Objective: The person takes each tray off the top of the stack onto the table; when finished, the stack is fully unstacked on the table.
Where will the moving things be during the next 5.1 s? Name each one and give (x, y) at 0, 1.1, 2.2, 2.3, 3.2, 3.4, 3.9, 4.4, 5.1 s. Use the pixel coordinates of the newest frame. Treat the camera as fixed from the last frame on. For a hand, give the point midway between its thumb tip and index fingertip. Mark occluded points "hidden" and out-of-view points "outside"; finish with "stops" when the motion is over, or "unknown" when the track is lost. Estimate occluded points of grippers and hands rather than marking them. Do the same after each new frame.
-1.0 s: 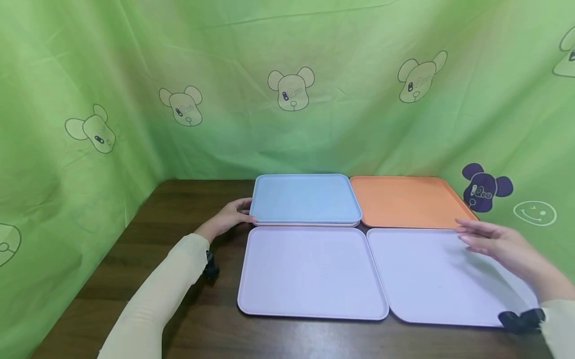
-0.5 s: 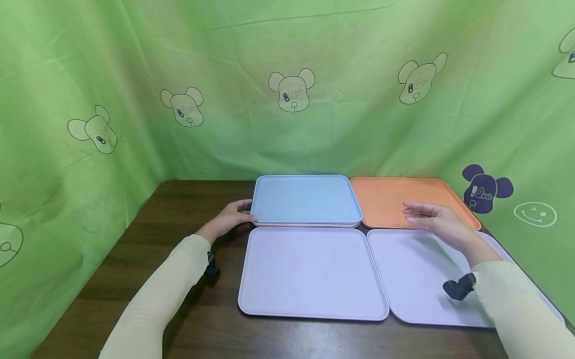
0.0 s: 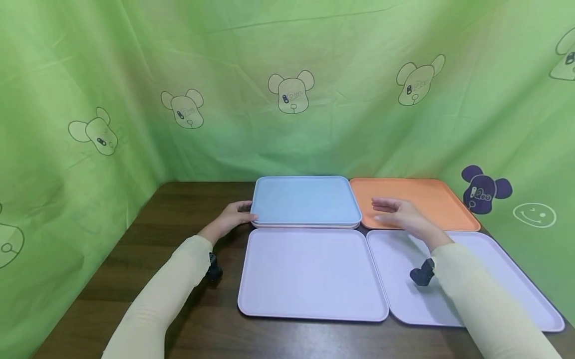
light blue tray: (305, 199) (305, 200) (301, 201) (301, 201) (280, 197) (271, 194) (244, 189) (216, 187) (201, 199)
left hand: (271, 209) (269, 209) (263, 205) (262, 205) (242, 204) (234, 203) (207, 202) (176, 206) (161, 210)
right hand: (389, 208) (371, 214) stops

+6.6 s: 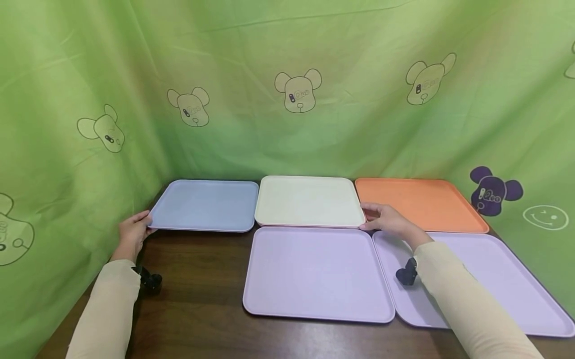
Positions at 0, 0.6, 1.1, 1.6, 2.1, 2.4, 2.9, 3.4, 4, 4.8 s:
left hand: (167, 215) (176, 218) (180, 218) (181, 217) (181, 218) (180, 214) (206, 205) (248, 201) (273, 202) (275, 207)

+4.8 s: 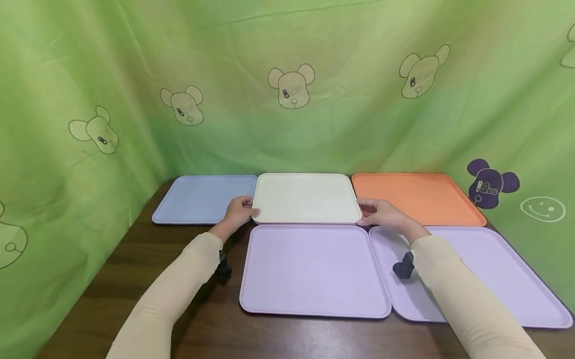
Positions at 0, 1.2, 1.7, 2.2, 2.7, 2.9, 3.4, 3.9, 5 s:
cream tray: (305, 196) (306, 196) (305, 195) (305, 193) (304, 193) (301, 192) (284, 192) (256, 192) (196, 223)
left hand: (271, 204) (271, 204) (270, 201) (269, 196) (269, 195) (266, 196) (249, 198) (218, 204) (149, 239)

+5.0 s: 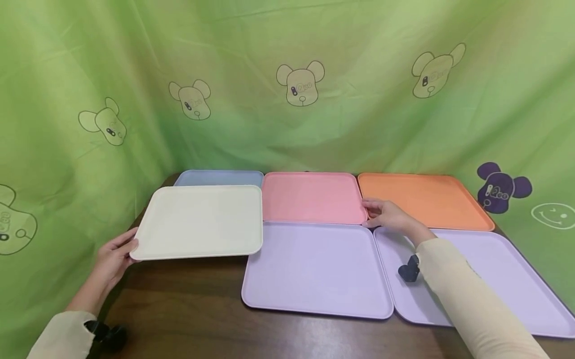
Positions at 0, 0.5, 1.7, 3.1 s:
cream tray: (201, 219) (185, 239) (184, 255) (187, 257)
left hand: (154, 233) (135, 253) (135, 266) (141, 266)

